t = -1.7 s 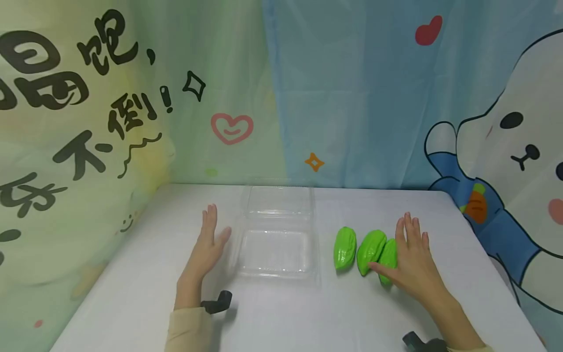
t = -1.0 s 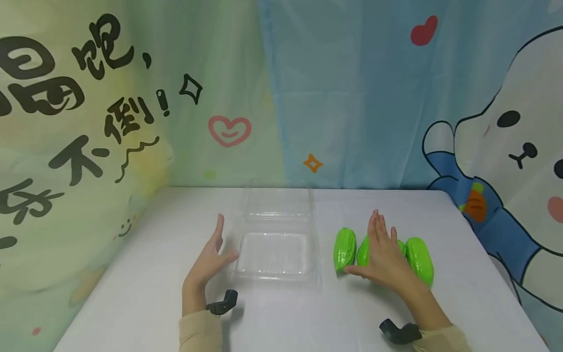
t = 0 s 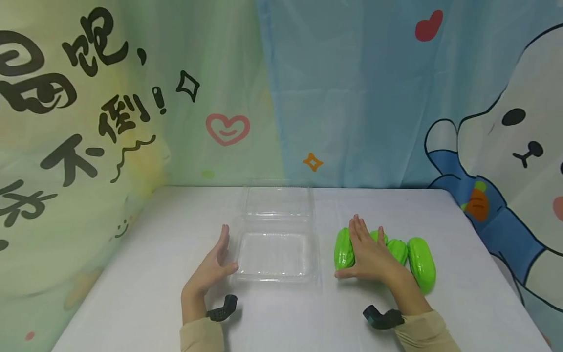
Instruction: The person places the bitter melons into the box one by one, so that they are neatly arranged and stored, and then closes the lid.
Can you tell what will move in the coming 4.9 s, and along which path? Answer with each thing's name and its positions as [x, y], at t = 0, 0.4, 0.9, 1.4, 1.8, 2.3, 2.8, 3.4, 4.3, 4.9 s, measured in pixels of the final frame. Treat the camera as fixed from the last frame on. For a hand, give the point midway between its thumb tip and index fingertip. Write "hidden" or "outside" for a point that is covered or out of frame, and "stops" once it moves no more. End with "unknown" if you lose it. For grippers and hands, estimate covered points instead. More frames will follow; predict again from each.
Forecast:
green bitter melon: [344, 249] [344, 249] [344, 249] [344, 249] [344, 249] [342, 250] [342, 250] [340, 249] [343, 240] [339, 236]

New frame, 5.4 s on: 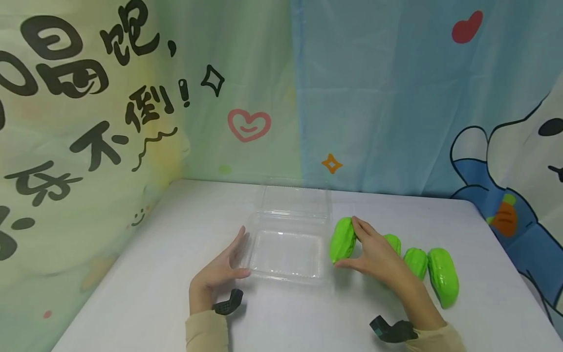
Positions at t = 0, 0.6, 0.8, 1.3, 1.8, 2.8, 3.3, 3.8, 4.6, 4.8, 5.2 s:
green bitter melon: [342, 241] [315, 242] [305, 240] [282, 237] [266, 238] [263, 245] stops
right hand: [349, 239] [322, 240] [312, 238] [290, 234] [274, 234] [270, 240] stops

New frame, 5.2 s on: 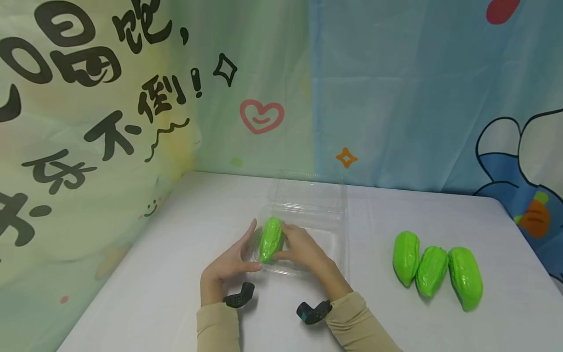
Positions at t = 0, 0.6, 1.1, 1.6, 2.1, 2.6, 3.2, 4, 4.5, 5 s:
right hand: [281, 238] [284, 237] [287, 232] [293, 224] [332, 222] [395, 239] [464, 255] [469, 266] stops

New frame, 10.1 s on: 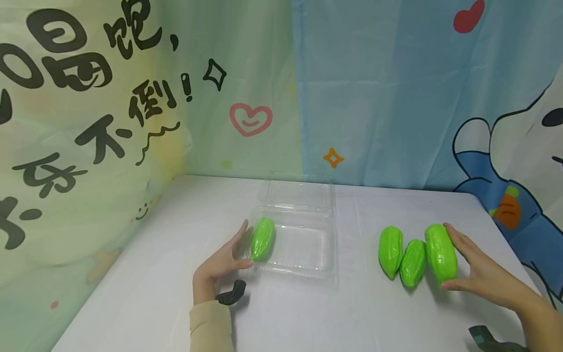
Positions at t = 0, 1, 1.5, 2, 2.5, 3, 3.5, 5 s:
green bitter melon: [441, 254] [417, 254] [410, 255] [399, 256] [384, 250] [358, 243] [339, 237] [298, 230]
right hand: [442, 251] [421, 251] [412, 253] [402, 254] [388, 247] [363, 241] [344, 236] [304, 229]

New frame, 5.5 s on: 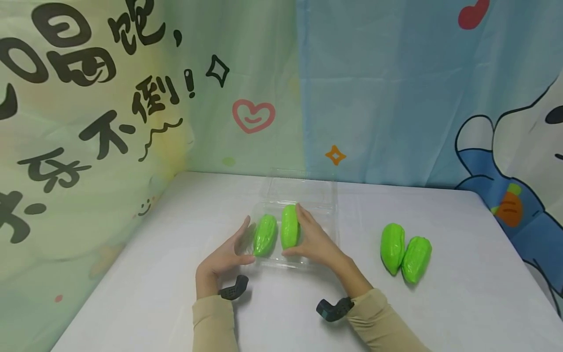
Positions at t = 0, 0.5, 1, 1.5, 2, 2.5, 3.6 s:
green bitter melon: [289, 228] [287, 230] [284, 233] [284, 236] stops

